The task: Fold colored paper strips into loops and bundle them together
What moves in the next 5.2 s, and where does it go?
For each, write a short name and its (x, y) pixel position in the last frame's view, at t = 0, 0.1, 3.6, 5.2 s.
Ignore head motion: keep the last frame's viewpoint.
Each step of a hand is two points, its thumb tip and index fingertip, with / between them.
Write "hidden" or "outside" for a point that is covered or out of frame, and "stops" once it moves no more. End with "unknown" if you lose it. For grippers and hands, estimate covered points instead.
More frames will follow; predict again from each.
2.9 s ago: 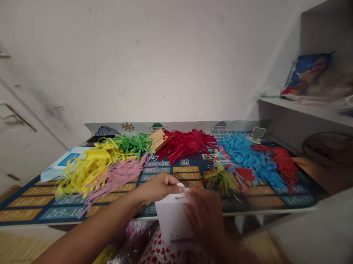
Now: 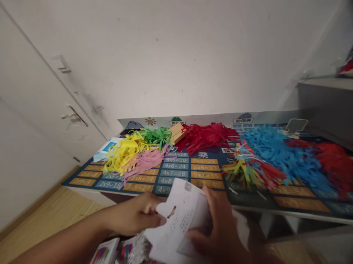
white printed packaging sleeve: (185, 224) (190, 226) (198, 220) (194, 237)
left hand: (173, 221)/(171, 236) (178, 216)/(176, 230) (197, 260)/(207, 241) (191, 229)/(190, 257)
right hand: (188, 236)/(206, 190) (189, 223)/(205, 190) (216, 244)/(211, 231) (204, 258)/(200, 254)

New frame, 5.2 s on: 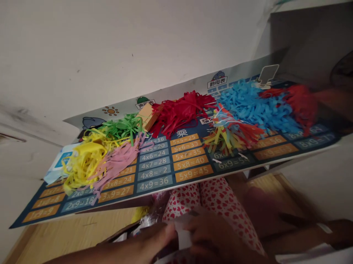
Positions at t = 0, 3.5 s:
white printed packaging sleeve: (179, 238) (187, 219)
left hand: (169, 244)/outside (176, 233)/(184, 221)

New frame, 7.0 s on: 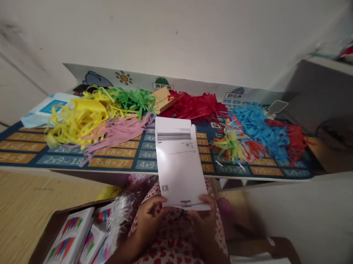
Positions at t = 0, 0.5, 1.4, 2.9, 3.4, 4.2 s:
white printed packaging sleeve: (179, 164) (180, 158) (178, 155) (194, 218) (210, 193) (200, 185)
left hand: (168, 204)/(166, 202) (172, 204)/(170, 206) (172, 203)/(170, 209) (179, 202)/(174, 217) (197, 180)/(198, 172) (184, 168)/(193, 169)
right hand: (190, 207)/(201, 199) (191, 195)/(204, 197) (190, 192)/(203, 192) (198, 192)/(203, 180) (237, 174)/(229, 176) (218, 173)/(216, 177)

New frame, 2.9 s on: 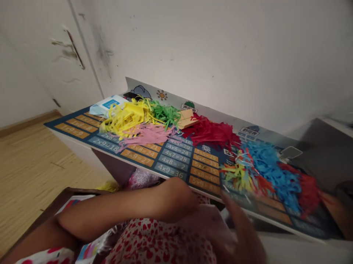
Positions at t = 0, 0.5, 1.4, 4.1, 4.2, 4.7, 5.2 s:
white printed packaging sleeve: (204, 224) (217, 212) (209, 201) hidden (189, 188) (205, 193) (203, 189)
brown paper envelope: (186, 119) (186, 119) (186, 119) (201, 154) (197, 171) (191, 174) (189, 171)
left hand: (193, 205)/(188, 216) (208, 194)/(210, 188) (199, 180)/(205, 184) (169, 180)/(175, 162) (168, 182)/(173, 180) (191, 184)/(173, 191) (191, 181)/(171, 185)
right hand: (211, 201)/(215, 194) (246, 202)/(236, 203) (227, 196)/(223, 201) (221, 134)/(216, 137) (216, 155)/(211, 158) (197, 170)/(199, 173) (201, 171)/(196, 173)

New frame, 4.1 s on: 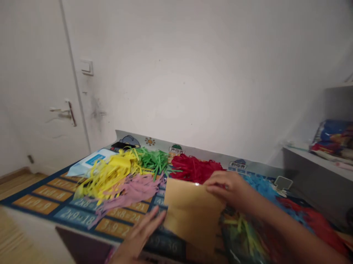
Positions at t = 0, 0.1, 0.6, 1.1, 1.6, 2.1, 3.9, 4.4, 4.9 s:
white printed packaging sleeve: hidden outside outside outside outside outside (224, 260) (202, 240) (186, 225)
brown paper envelope: (193, 213) (191, 241) (186, 247) (183, 242) (184, 235) (205, 222) (203, 227) (171, 159) (174, 164)
left hand: outside/(165, 230) outside outside outside (185, 252)/outside (186, 251)/outside (187, 253)/(185, 249) (154, 161)/(154, 163) outside/(192, 234)
right hand: (206, 187)/(203, 190) (205, 216)/(203, 220) (189, 242)/(192, 246) (194, 244)/(190, 247) (200, 238)/(199, 197) outside/(222, 261) unknown

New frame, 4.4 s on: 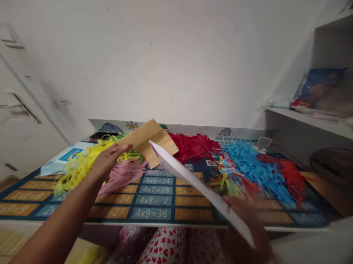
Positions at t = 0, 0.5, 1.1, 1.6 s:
white printed packaging sleeve: (185, 208) (171, 199) (172, 197) (175, 191)
left hand: (125, 148)/(128, 150) (173, 243)/(176, 205) (163, 232)/(180, 212) (163, 221)/(174, 208)

